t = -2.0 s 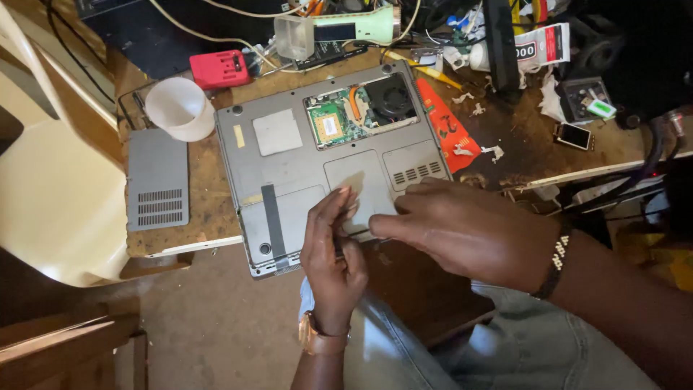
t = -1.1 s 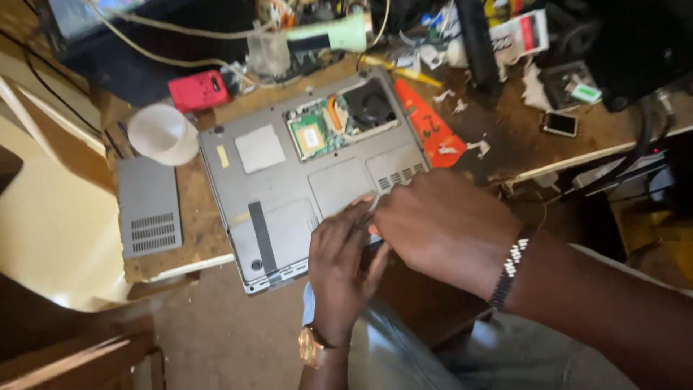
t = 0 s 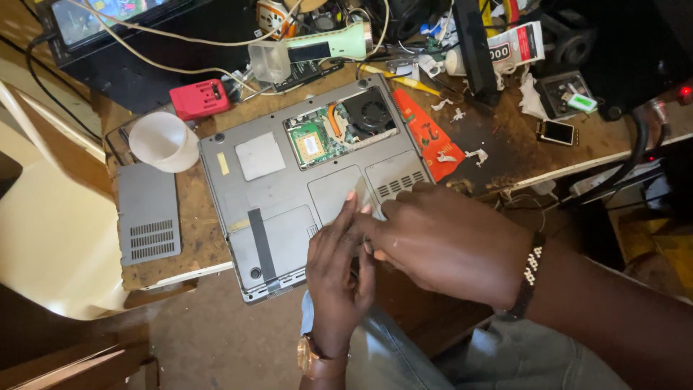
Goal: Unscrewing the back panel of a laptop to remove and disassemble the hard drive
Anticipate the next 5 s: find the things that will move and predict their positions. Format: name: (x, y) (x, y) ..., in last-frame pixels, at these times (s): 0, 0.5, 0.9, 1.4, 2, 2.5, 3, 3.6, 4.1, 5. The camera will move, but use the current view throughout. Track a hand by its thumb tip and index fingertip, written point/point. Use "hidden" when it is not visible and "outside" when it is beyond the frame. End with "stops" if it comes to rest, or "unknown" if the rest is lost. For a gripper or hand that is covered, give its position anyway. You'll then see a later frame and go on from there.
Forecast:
left hand: (361, 248)/(372, 212) (363, 248)/(369, 212) (364, 249)/(368, 211) (364, 249)/(366, 210) (363, 248)/(364, 211) (376, 256)/(374, 219) (380, 255)/(386, 245) (374, 262)/(379, 259) (373, 256)/(381, 255) (378, 251)/(381, 252)
right hand: (383, 254)/(361, 218) (376, 246)/(365, 229) (387, 251)/(369, 245) (386, 250)/(376, 248) (386, 252)/(377, 247) (379, 254)/(356, 256) (384, 258)/(372, 255) (360, 263)/(420, 262) (368, 254)/(378, 243) (384, 254)/(356, 249)

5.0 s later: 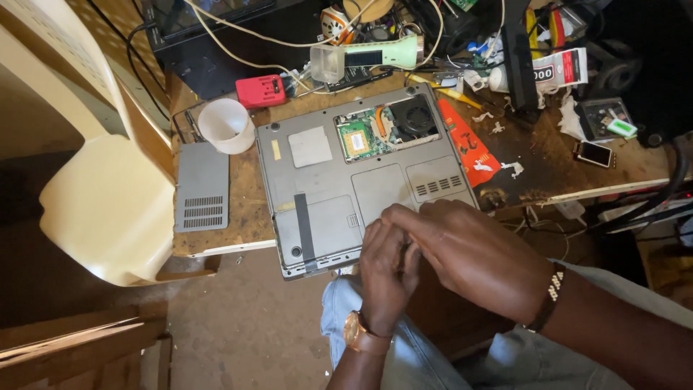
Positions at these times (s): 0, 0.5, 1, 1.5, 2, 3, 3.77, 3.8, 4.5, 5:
left hand: (413, 239)/(414, 242) (414, 258)/(421, 244) (394, 264)/(416, 229) (421, 255)/(420, 236) (423, 255)/(427, 228) (426, 252)/(422, 231) (428, 242)/(416, 217) (427, 241)/(414, 214) (413, 235)/(416, 220) (418, 236)/(414, 242)
right hand: (418, 243)/(393, 235) (406, 266)/(405, 233) (416, 238)/(393, 221) (434, 246)/(405, 237) (409, 264)/(438, 225) (423, 248)/(410, 230) (452, 259)/(404, 227) (452, 258)/(403, 225) (415, 243)/(387, 220) (438, 252)/(392, 231)

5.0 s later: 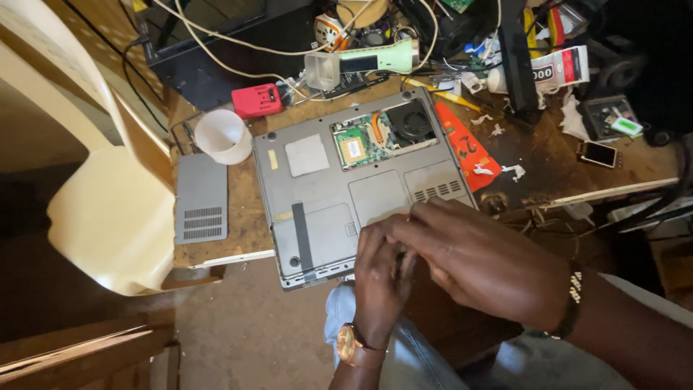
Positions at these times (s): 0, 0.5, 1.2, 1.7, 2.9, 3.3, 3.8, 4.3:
left hand: (414, 244)/(410, 250) (412, 243)/(411, 246) (420, 245)/(414, 228) (421, 244)/(412, 221) (420, 248)/(415, 229) (421, 248)/(414, 223) stops
right hand: (434, 260)/(386, 241) (424, 245)/(396, 235) (425, 247)/(392, 229) (412, 240)/(399, 217) (434, 259)/(398, 230) (414, 275)/(407, 247) (424, 266)/(402, 244) (411, 256)/(411, 239)

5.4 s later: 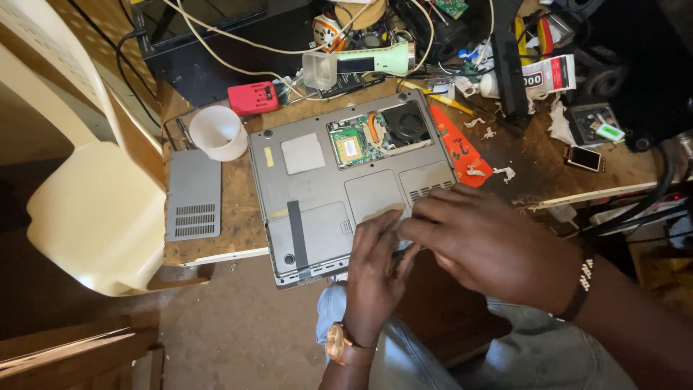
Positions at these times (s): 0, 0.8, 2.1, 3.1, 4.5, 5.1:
left hand: (416, 242)/(407, 220) (305, 254)/(323, 239) (363, 262)/(377, 246) (365, 258)/(378, 261) (366, 255)/(365, 266) (376, 264)/(374, 246)
right hand: (439, 252)/(408, 240) (383, 256)/(375, 248) (373, 265)/(327, 265) (373, 262)/(351, 255) (366, 277)/(332, 274) (372, 271)/(348, 247)

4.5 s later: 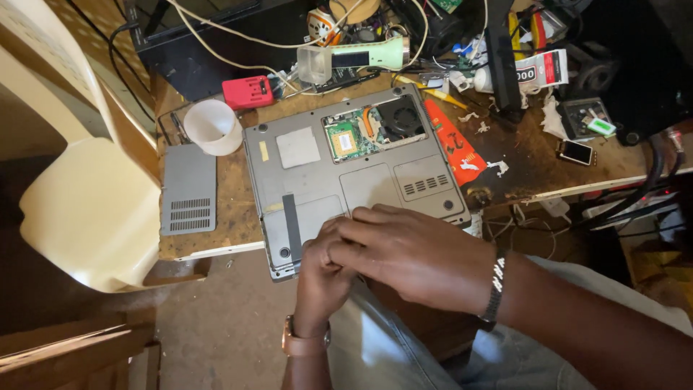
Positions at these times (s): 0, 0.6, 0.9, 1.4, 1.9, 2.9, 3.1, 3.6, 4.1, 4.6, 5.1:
left hand: (367, 245)/(365, 256) (377, 253)/(375, 235) (360, 251)/(370, 240) (379, 250)/(376, 232) (368, 247)/(371, 244) (374, 252)/(378, 239) (372, 249)/(379, 238) (374, 251)/(372, 231) (358, 251)/(371, 236) (331, 247)/(351, 206) (335, 241)/(355, 206)
right hand: (368, 266)/(334, 262) (373, 260)/(350, 236) (376, 265)/(340, 244) (367, 252)/(354, 236) (355, 252)/(374, 225) (365, 255)/(357, 243) (373, 258)/(354, 239) (354, 262)/(363, 234) (377, 264)/(341, 244) (379, 257)/(342, 237) (376, 250)/(355, 234)

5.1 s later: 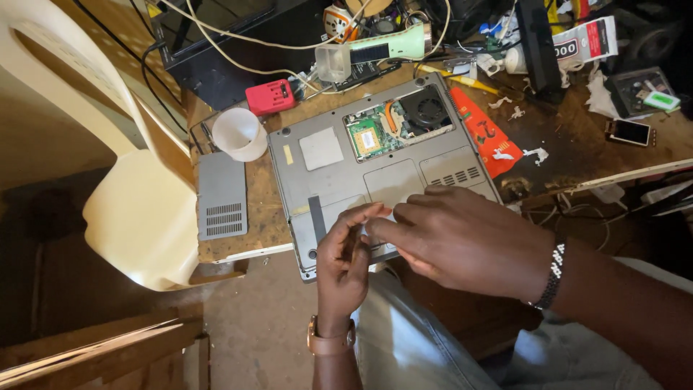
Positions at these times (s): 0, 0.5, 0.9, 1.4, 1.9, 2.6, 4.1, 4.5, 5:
green-handled screwdriver: hidden (472, 189) (488, 195) (480, 238) (480, 249) (470, 255) hidden (422, 208) (415, 215)
left hand: (362, 243)/(380, 207) (387, 239)/(371, 198) (415, 241)/(389, 189) (409, 238)/(397, 204) (402, 235)/(404, 203) (421, 243)/(418, 201) (413, 257)/(393, 179) (413, 252)/(394, 180) (406, 251)/(387, 178)
right hand: (404, 251)/(382, 236) (454, 204)/(434, 180) (477, 202)/(474, 198) (494, 250)/(481, 234) (506, 271)/(482, 241) (494, 285)/(469, 258) (437, 257)/(395, 177) (435, 256)/(395, 181) (426, 263)/(387, 177)

